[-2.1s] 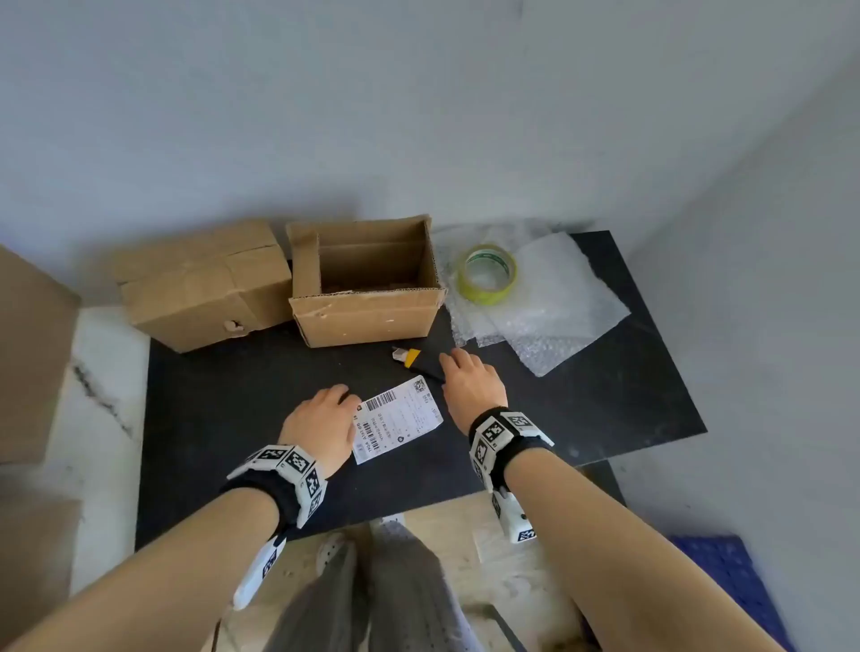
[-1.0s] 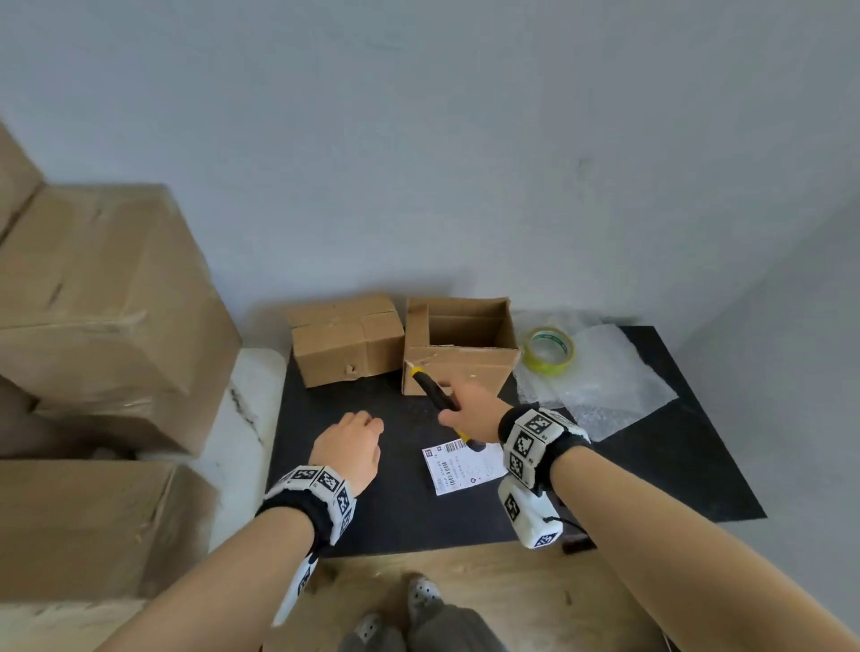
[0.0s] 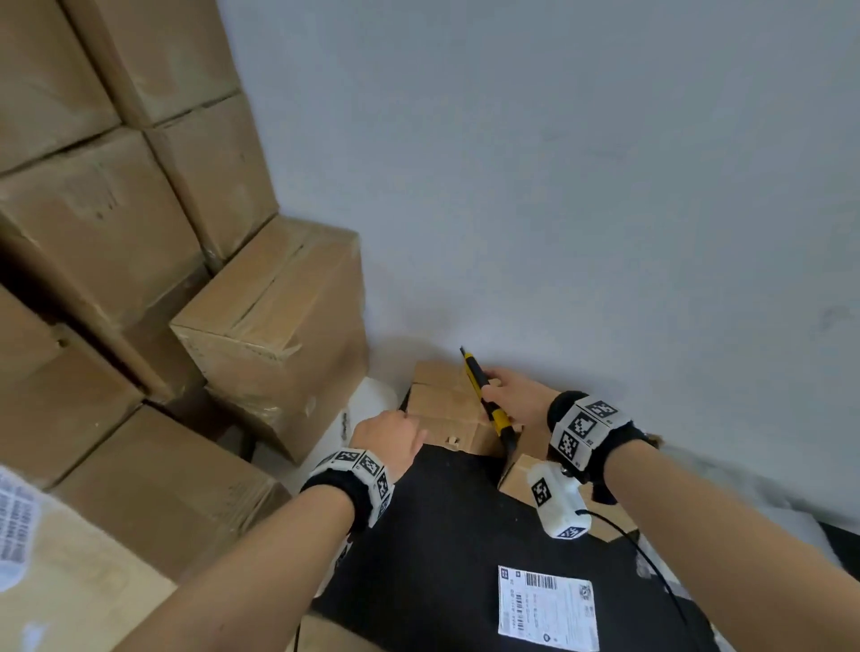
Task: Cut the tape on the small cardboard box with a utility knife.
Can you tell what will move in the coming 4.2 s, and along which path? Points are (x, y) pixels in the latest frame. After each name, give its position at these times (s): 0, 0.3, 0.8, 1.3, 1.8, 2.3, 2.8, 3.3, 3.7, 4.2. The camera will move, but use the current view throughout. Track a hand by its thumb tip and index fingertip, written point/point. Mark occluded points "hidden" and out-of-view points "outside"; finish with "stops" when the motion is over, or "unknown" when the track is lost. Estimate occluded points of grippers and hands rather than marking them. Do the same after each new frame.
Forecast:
yellow and black utility knife: (488, 395) (483, 383) (468, 374) (456, 378) (457, 375) (478, 377) (516, 381) (549, 382) (551, 373) (538, 399)
small cardboard box: (450, 407) (450, 407) (450, 407) (450, 407) (450, 407) (450, 407) (450, 407) (450, 407) (467, 406) (458, 420)
left hand: (425, 422)/(411, 429) (421, 419)/(431, 400) (398, 460)/(418, 424) (401, 455)/(421, 417) (417, 411)/(436, 381) (417, 414)/(437, 385) (415, 416)/(437, 389) (418, 412)/(436, 399) (464, 422)/(469, 376) (454, 437)/(458, 383)
right hand: (485, 393)/(476, 383) (482, 377)/(473, 377) (479, 390)/(467, 366) (472, 379)/(456, 376) (477, 374)/(462, 374) (502, 373)/(488, 372) (538, 380)/(527, 375) (574, 378)/(564, 376) (575, 379)/(557, 372) (553, 417)/(543, 399)

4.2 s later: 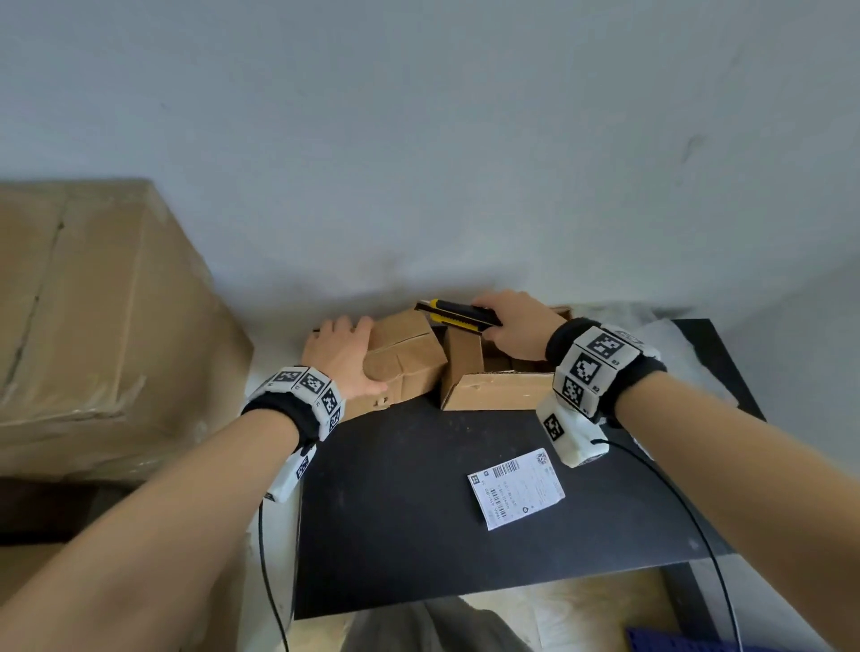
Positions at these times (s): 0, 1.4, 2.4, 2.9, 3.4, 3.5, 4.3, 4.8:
yellow and black utility knife: (462, 316) (511, 492) (509, 478) (518, 485) (536, 507) (544, 504) (535, 515) (543, 514)
small cardboard box: (383, 364) (387, 479) (386, 483) (384, 480) (387, 479) (387, 479) (409, 513) (402, 497)
left hand: (388, 386)/(368, 327) (387, 507)/(411, 464) (386, 508)/(401, 442) (387, 506)/(395, 441) (386, 511)/(393, 446) (387, 512)/(393, 447) (365, 523)/(465, 508) (388, 514)/(447, 485)
right hand: (483, 329)/(466, 314) (516, 503)/(500, 452) (512, 489)/(493, 442) (524, 491)/(499, 448) (548, 519)/(517, 476) (555, 517)/(528, 472) (541, 527)/(525, 475) (550, 528)/(536, 478)

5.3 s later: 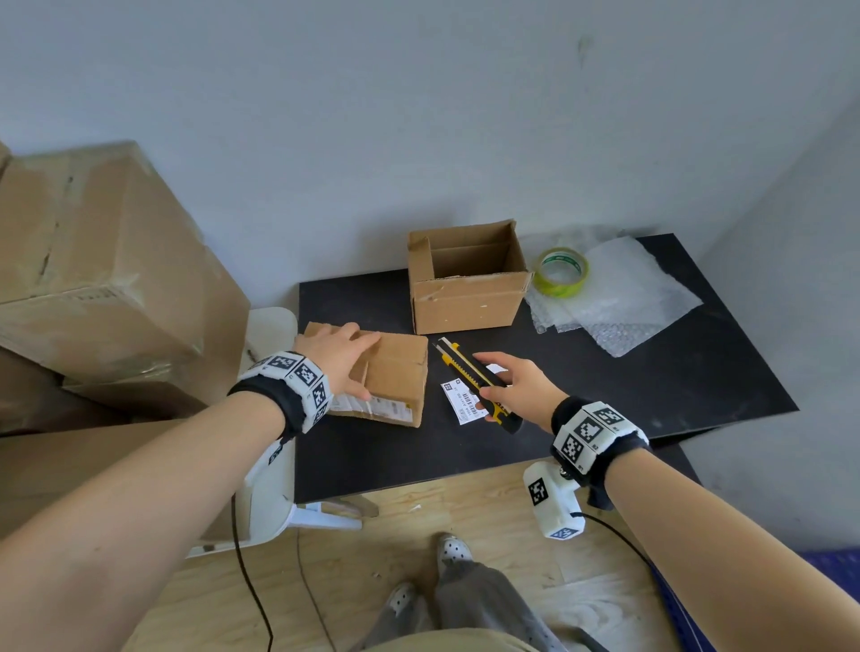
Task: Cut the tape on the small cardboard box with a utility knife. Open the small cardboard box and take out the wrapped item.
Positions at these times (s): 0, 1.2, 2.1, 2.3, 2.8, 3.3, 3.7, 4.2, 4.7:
yellow and black utility knife: (480, 383) (474, 380) (486, 407) (503, 396) (489, 392) (476, 397) (474, 399) (471, 402) (468, 405)
left hand: (368, 399)/(377, 333) (359, 389)/(374, 336) (365, 385)/(378, 336) (366, 382)/(382, 338) (368, 381)/(378, 346) (357, 395)/(369, 372) (335, 419)/(357, 383) (336, 394)/(363, 354) (338, 387)/(364, 354)
right hand: (481, 391)/(471, 357) (477, 386)/(466, 354) (495, 411)/(473, 379) (510, 407)/(500, 388) (507, 411)/(493, 385) (489, 439)/(471, 388) (428, 366)/(417, 345) (398, 375)/(391, 357) (392, 342)/(403, 330)

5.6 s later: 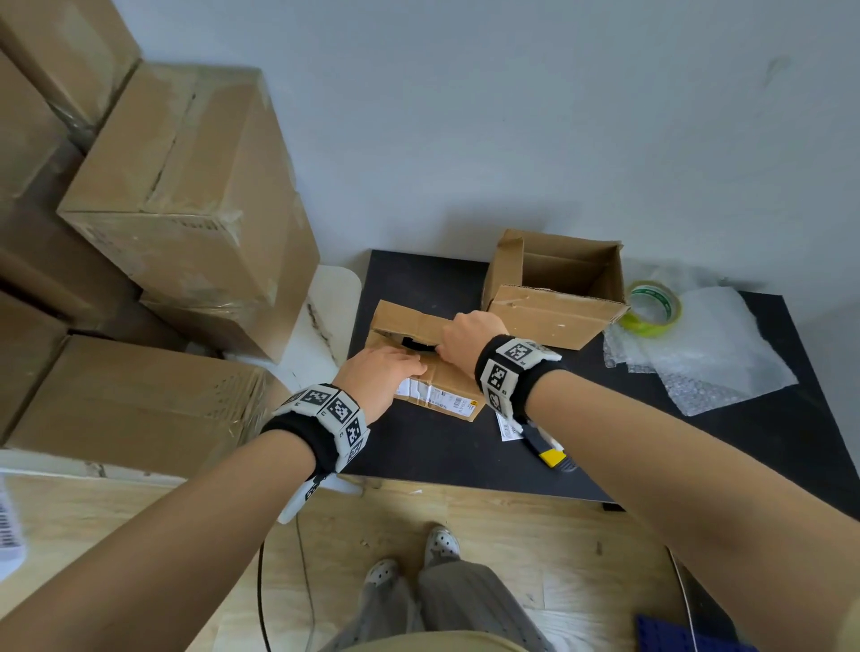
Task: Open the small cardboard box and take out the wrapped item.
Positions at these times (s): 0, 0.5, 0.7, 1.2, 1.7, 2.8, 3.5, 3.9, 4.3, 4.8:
small cardboard box: (425, 360) (431, 356) (434, 358) (427, 357) (427, 358) (426, 356) (412, 349) (418, 348) (410, 343) (408, 335)
clear cup with handle: hidden hidden hidden hidden (421, 351) (421, 351) (421, 351) (421, 351) (394, 338) (409, 319)
left hand: (396, 374)/(431, 355) (408, 376)/(429, 358) (406, 368)/(426, 351) (386, 365)/(389, 345) (397, 368)/(406, 363) (399, 396)/(377, 357) (381, 390)/(366, 325) (387, 387)/(370, 321) (379, 386)/(363, 330) (376, 376)/(359, 316)
right hand: (442, 333)/(455, 339) (477, 311)/(481, 314) (486, 313)/(492, 307) (465, 369)/(473, 354) (460, 392)/(467, 341) (475, 365)/(470, 341) (450, 357)/(420, 315) (446, 352)/(406, 311) (382, 367)/(374, 346) (411, 331)/(412, 318)

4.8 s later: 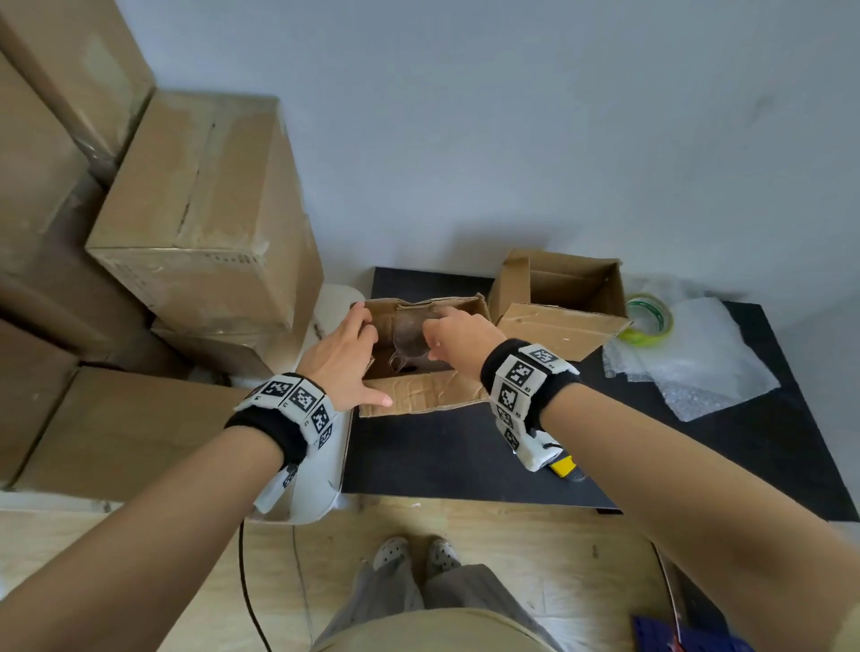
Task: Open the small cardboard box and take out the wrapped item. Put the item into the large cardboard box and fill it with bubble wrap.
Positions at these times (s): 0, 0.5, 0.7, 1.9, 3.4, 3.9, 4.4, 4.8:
small cardboard box: (423, 355) (412, 356) (391, 341) stops
clear cup with handle: (415, 336) (430, 318) (436, 309) (551, 285) (564, 305) (547, 321) (534, 323) (546, 322)
left hand: (397, 398)/(377, 338) (417, 329)/(410, 299) (424, 307)/(418, 294) (558, 276)/(556, 261) (548, 300)/(540, 297) (553, 338)/(541, 295) (552, 338)/(539, 293) (555, 328)/(547, 299)
right hand: (430, 352)/(429, 339) (443, 325)/(449, 324) (458, 314)/(464, 308) (597, 302)/(591, 281) (602, 304)/(589, 303) (578, 321)/(566, 325) (570, 326)/(546, 325) (586, 315)/(576, 312)

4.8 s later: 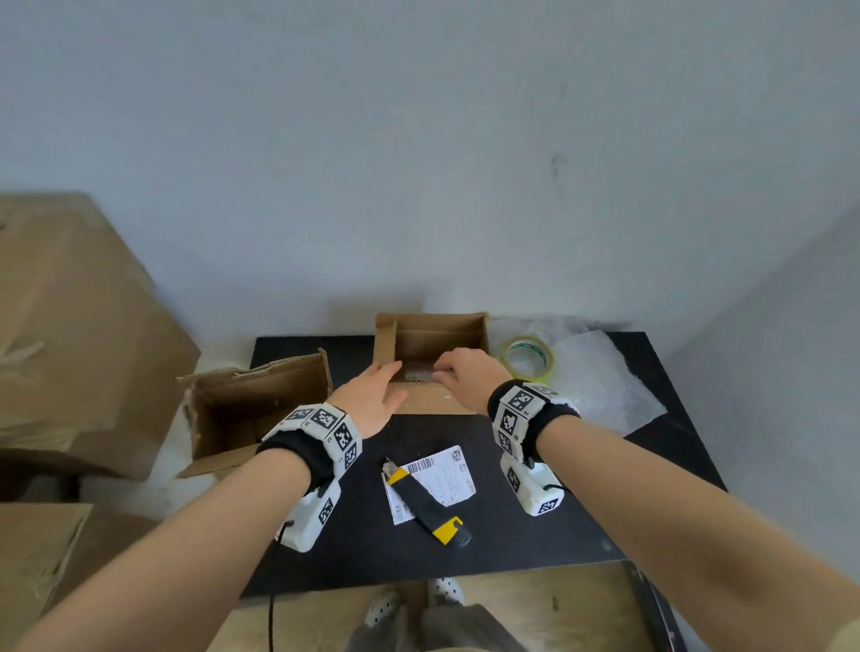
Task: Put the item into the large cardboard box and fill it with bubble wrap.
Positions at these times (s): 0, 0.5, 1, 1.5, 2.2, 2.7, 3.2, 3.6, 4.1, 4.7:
bubble wrap sheet: (601, 382) (601, 382) (601, 382) (603, 381) (610, 375) (619, 356) (601, 340) (517, 331) (475, 325) (444, 323)
left hand: (405, 387)/(402, 357) (503, 371)/(506, 363) (576, 401)/(578, 393) (561, 408)/(571, 380) (564, 406)/(556, 375) (590, 330)/(581, 300) (571, 301)/(580, 297) (518, 288)/(515, 279) (441, 287)/(441, 296) (399, 318)/(397, 289)
right hand: (437, 369)/(434, 366) (534, 370)/(529, 357) (618, 406)/(611, 393) (602, 419)/(606, 373) (624, 365)/(618, 368) (666, 333)/(659, 334) (637, 330)/(634, 315) (569, 341)/(577, 335) (522, 336)/(527, 322) (520, 300)/(520, 294)

